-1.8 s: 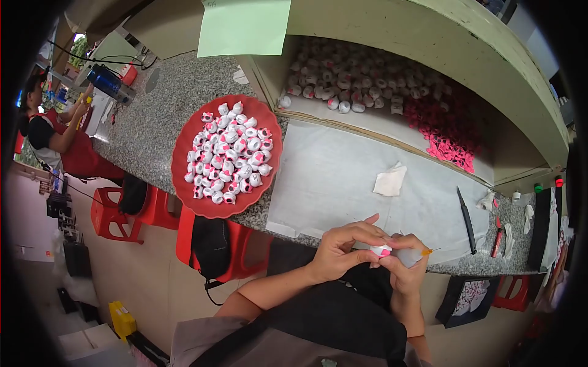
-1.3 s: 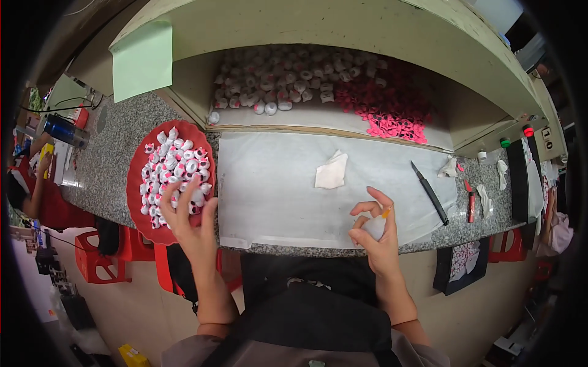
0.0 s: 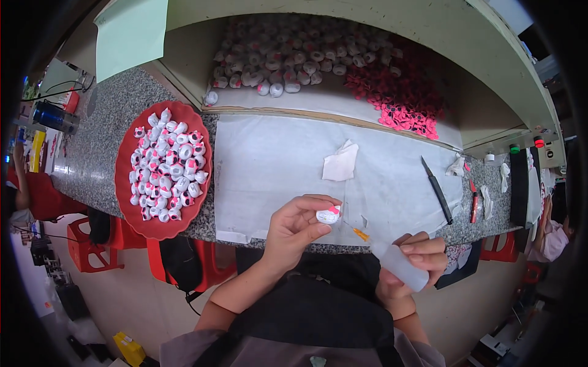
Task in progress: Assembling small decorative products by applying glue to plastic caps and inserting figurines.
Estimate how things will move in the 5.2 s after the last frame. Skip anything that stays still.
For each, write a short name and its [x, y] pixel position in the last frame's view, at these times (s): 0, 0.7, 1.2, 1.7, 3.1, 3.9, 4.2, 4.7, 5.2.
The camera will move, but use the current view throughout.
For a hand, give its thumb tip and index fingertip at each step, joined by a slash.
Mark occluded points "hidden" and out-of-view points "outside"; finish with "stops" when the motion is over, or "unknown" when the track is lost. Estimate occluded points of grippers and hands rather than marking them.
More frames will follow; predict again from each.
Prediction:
clear glue bottle with orange nozzle: [399, 264] [375, 273] [375, 273] [373, 272] [404, 132] [376, 224] [369, 224] [371, 231] [371, 231]
white cat head figurine: [328, 215] [330, 216] [332, 219] [333, 220] [305, 195] [334, 214] [333, 219] [339, 230] [339, 232]
tiny pink sunglasses: hidden hidden hidden hidden hidden [336, 221] [335, 223] [340, 234] [340, 236]
left hand: [328, 228]/[328, 206] [329, 233]/[325, 198] [332, 234]/[326, 198] [332, 234]/[327, 200] [307, 209]/[298, 183] [329, 225]/[332, 207] [329, 232]/[331, 213] [332, 241]/[336, 222] [330, 241]/[335, 223]
right hand: [384, 284]/[415, 257] [348, 290]/[386, 276] [347, 288]/[385, 275] [345, 288]/[383, 273] [392, 129]/[393, 121] [343, 226]/[351, 222] [340, 229]/[353, 220] [334, 246]/[347, 225] [337, 244]/[346, 227]

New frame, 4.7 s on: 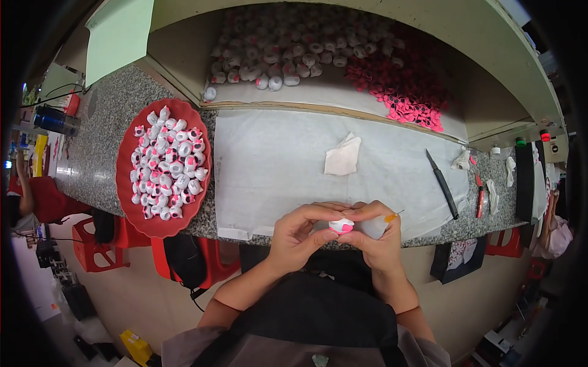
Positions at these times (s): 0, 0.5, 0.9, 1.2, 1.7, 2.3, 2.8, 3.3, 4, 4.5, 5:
clear glue bottle with orange nozzle: [375, 227] [375, 228] [396, 223] [368, 219] [368, 221] [404, 204] [394, 201] [413, 210] [382, 271] stops
white cat head figurine: [342, 226] [341, 228] [329, 211] [329, 209] [306, 217] hidden hidden hidden hidden hidden hidden
tiny pink sunglasses: [343, 230] [343, 233] [333, 218] [332, 215] [307, 223] hidden hidden hidden hidden hidden hidden
white cat head figurine: hidden hidden hidden hidden hidden hidden hidden [348, 146] [334, 207] [333, 209] [337, 212]
left hand: [335, 238]/[338, 218] [333, 237]/[338, 219] [323, 222]/[326, 203] [322, 218]/[324, 201] [303, 225]/[296, 204] [360, 49]/[357, 40] [363, 52]/[364, 41] [347, 156]/[352, 139] [331, 223]/[330, 190] [330, 224]/[329, 194] [335, 227]/[334, 199]
right hand: [337, 242]/[350, 221] [340, 240]/[349, 223] [361, 224]/[364, 210] [338, 222]/[344, 202] [335, 230]/[339, 203] [398, 215]/[404, 196] [389, 211]/[390, 189] [409, 219]/[418, 198] [354, 288]/[397, 273] [356, 282]/[397, 272] [352, 285]/[394, 272]

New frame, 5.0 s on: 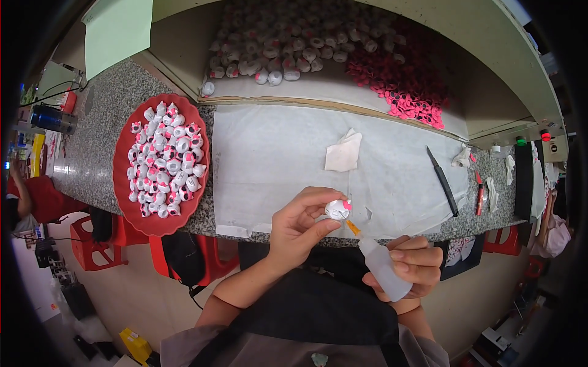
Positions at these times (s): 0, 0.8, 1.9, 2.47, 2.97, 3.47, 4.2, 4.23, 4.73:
clear glue bottle with orange nozzle: [384, 269] [412, 220] [404, 155] [378, 205] [371, 216] [371, 217] [391, 198] [392, 199] [407, 203]
white cat head figurine: [338, 209] [304, 186] [307, 184] [331, 198] [336, 215] [336, 218] hidden hidden hidden
tiny pink sunglasses: hidden hidden [363, 148] [333, 205] [338, 220] [338, 224] hidden hidden hidden
left hand: [337, 224]/[336, 196] [308, 203]/[300, 175] [307, 199]/[301, 171] [328, 213]/[332, 195] [327, 225]/[334, 206] [329, 225]/[334, 211] [326, 49]/[333, 38] [328, 47]/[335, 36] [330, 142]/[336, 133]
right hand: [354, 284]/[397, 270] [397, 221]/[425, 210] [370, 157]/[374, 152] [341, 212]/[348, 206] [335, 228]/[342, 203] [334, 232]/[339, 211] [384, 211]/[390, 186] [386, 212]/[392, 187] [403, 216]/[407, 189]

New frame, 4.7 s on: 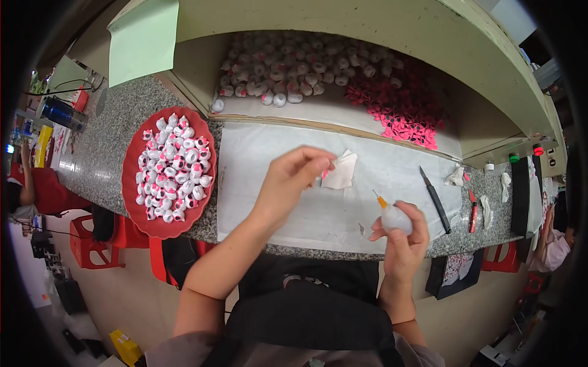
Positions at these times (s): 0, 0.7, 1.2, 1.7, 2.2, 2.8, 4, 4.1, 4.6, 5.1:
clear glue bottle with orange nozzle: [395, 218] [367, 270] [366, 271] [364, 270] [364, 271] [390, 140] [370, 221] [369, 220] [361, 232] [366, 231]
white cat head figurine: [323, 171] [322, 212] [321, 212] [325, 215] [324, 215] [294, 196] [325, 209] [326, 210] [331, 227] [334, 232]
tiny pink sunglasses: hidden hidden hidden hidden hidden hidden [328, 219] [328, 218] [332, 232] [335, 236]
left hand: [325, 161]/[332, 153] [319, 225]/[319, 195] [319, 226]/[320, 197] [322, 231]/[325, 201] [323, 231]/[324, 205] [294, 210]/[287, 184] [320, 222]/[323, 205] [322, 224]/[326, 207] [321, 235]/[328, 220] [323, 240]/[330, 225]
right hand: [391, 230]/[396, 206] [341, 282]/[379, 271] [341, 281]/[375, 271] [339, 283]/[373, 269] [345, 290]/[373, 270] [378, 145]/[383, 127] [334, 225]/[339, 219] [335, 224]/[339, 218] [327, 241]/[339, 220] [329, 248]/[343, 230]

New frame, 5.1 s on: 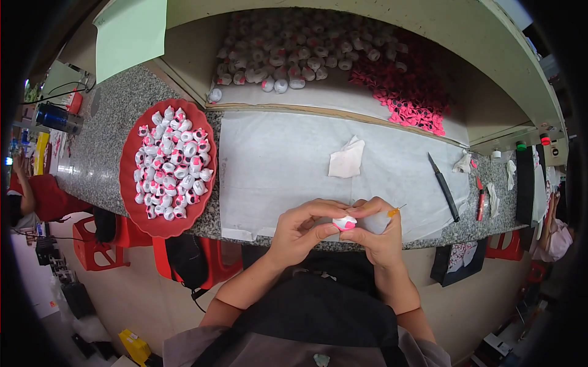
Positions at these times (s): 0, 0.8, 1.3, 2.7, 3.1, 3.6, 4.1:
clear glue bottle with orange nozzle: [378, 221] [386, 210] [438, 221] [411, 211] [402, 212] [401, 219] [404, 211]
white cat head figurine: [345, 223] [216, 193] hidden hidden hidden hidden hidden
tiny pink sunglasses: [346, 228] [218, 198] hidden hidden hidden hidden hidden
pile of tiny pink sunglasses: [403, 93] [403, 93] [390, 86] [405, 86] stops
left hand: [334, 232]/[341, 216] [231, 206]/[220, 190] [450, 145]/[459, 126] [366, 65]/[373, 60] [307, 54]/[296, 33] [336, 60]/[345, 44] [338, 86]/[340, 77]
right hand: [340, 240]/[355, 221] [355, 216]/[356, 187] [418, 219]/[420, 204] [401, 218]/[405, 200] [394, 220]/[397, 201] [390, 226]/[395, 208] [400, 223]/[406, 200]

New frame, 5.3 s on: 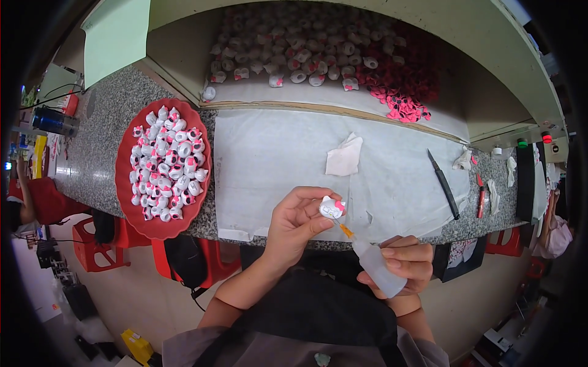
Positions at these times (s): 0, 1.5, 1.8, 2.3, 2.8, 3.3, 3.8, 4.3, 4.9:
clear glue bottle with orange nozzle: [378, 267] [401, 235] [414, 133] [402, 120] [392, 201] [367, 208] [361, 214] [361, 219] [359, 221]
white cat head figurine: hidden [317, 195] [300, 187] [311, 190] [316, 193] [323, 201] [328, 214] stops
tiny pink sunglasses: hidden hidden hidden hidden [350, 198] [326, 208] [330, 220] stops
right hand: [351, 281]/[392, 267] [382, 235]/[413, 223] [409, 136]/[411, 121] [398, 123]/[397, 112] [362, 196]/[367, 193] [334, 212]/[340, 206] [328, 226]/[332, 205] [328, 230]/[333, 214] [328, 227]/[330, 208]

